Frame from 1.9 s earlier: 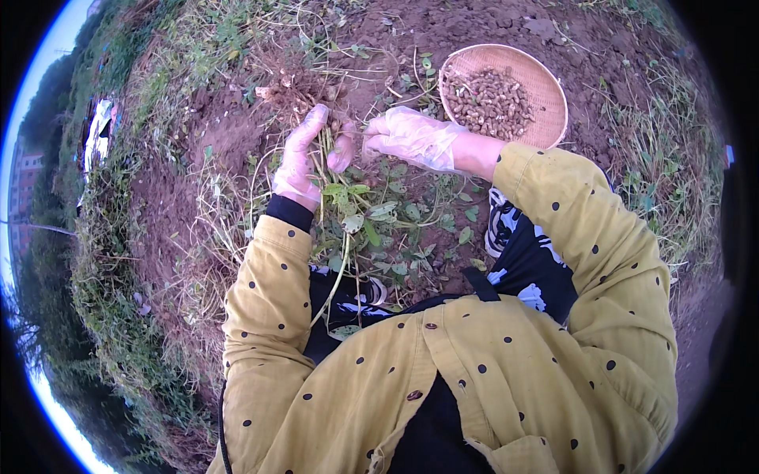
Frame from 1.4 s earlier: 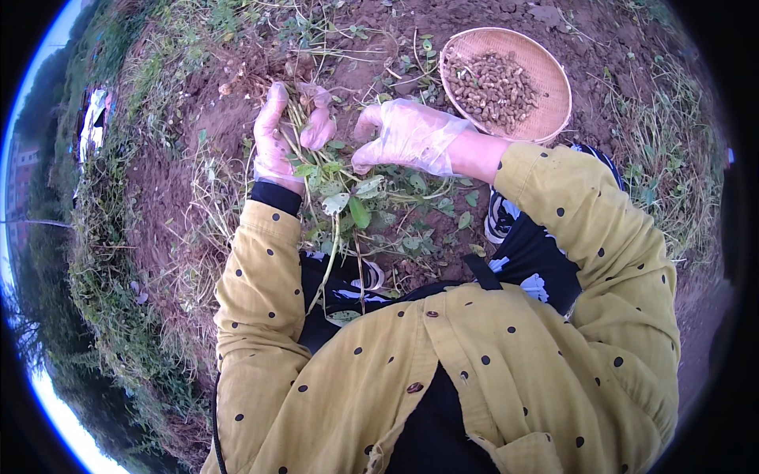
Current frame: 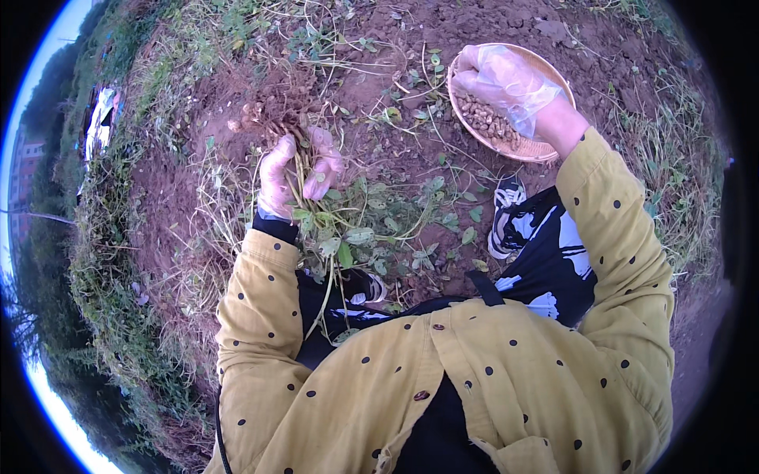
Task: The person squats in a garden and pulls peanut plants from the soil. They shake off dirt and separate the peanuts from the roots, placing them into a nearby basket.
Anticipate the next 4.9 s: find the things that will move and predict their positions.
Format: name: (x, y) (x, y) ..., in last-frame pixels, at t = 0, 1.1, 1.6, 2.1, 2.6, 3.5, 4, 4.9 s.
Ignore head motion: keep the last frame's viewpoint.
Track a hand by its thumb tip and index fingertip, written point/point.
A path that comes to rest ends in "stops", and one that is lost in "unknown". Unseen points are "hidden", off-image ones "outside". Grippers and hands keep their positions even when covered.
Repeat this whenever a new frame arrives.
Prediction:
uprooted peanut plant: (299, 152) (343, 146) (328, 148) (317, 146) (359, 138) (349, 113) (342, 109) (326, 114)
left hand: (285, 131)/(335, 142) (322, 145)/(367, 157) (309, 144)/(334, 181) (292, 144)/(317, 182) (365, 133)/(367, 177) (368, 122)/(348, 130) (365, 117)/(357, 123) (358, 127)/(345, 130)
right hand: (464, 86)/(471, 79) (362, 139)/(354, 100) (390, 115)/(390, 112) (445, 58)/(443, 40) (394, 109)/(404, 93) (394, 70)/(375, 94) (387, 92)/(379, 83) (406, 68)/(402, 85)

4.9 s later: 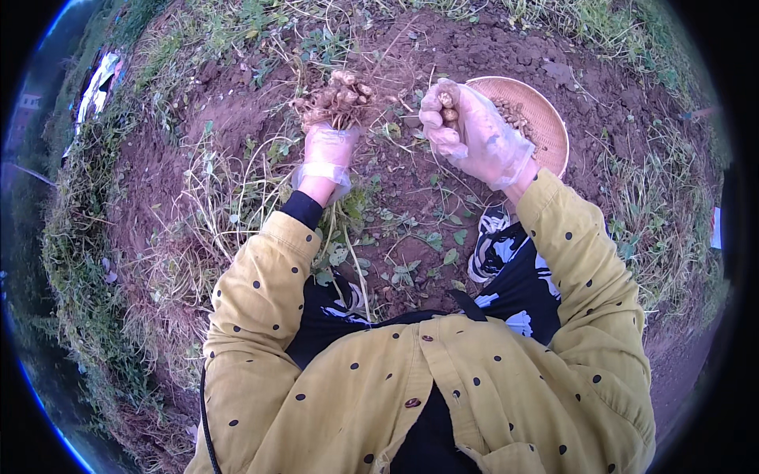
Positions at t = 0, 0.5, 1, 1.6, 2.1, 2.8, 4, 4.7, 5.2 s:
uprooted peanut plant: (336, 118) (342, 124) (348, 128) (332, 128) (326, 117) (343, 125) (357, 123) (386, 143) (387, 148)
handful of peanut pods: (448, 110) (416, 144) (415, 146) (437, 163) hidden hidden hidden hidden hidden
left hand: (364, 136)/(351, 137) (350, 128)/(356, 116) (353, 126)/(354, 105) (338, 130)/(344, 118) (343, 119)/(331, 116) (336, 129)/(337, 120) (343, 136)/(343, 135) (365, 149)/(369, 137) (369, 147)/(372, 138)
right hand: (434, 89)/(428, 103) (410, 81)/(394, 133) (398, 120)/(391, 135) (414, 153)/(405, 160) (458, 109)/(461, 97) (405, 150)/(402, 149) (483, 107)/(473, 128) (418, 149)/(413, 126) (420, 126)/(416, 127)

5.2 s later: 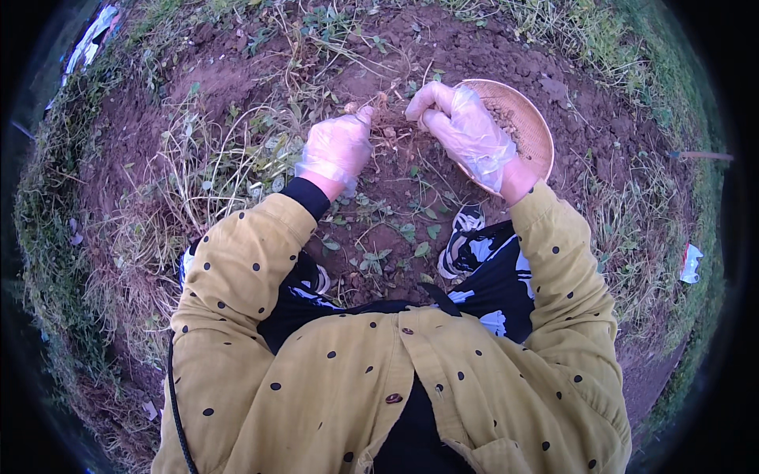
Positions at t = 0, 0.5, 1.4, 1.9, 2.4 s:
uprooted peanut plant: (377, 130) (383, 127) (394, 188) (359, 136) (386, 130)
left hand: (360, 126)/(363, 118) (372, 140)/(374, 125) (373, 173)/(399, 163) (372, 133)/(388, 131) (383, 134)/(381, 103)
right hand: (420, 111)/(416, 111) (391, 138)/(412, 138) (424, 99)/(441, 101) (418, 120)/(419, 79) (388, 117)/(416, 99)

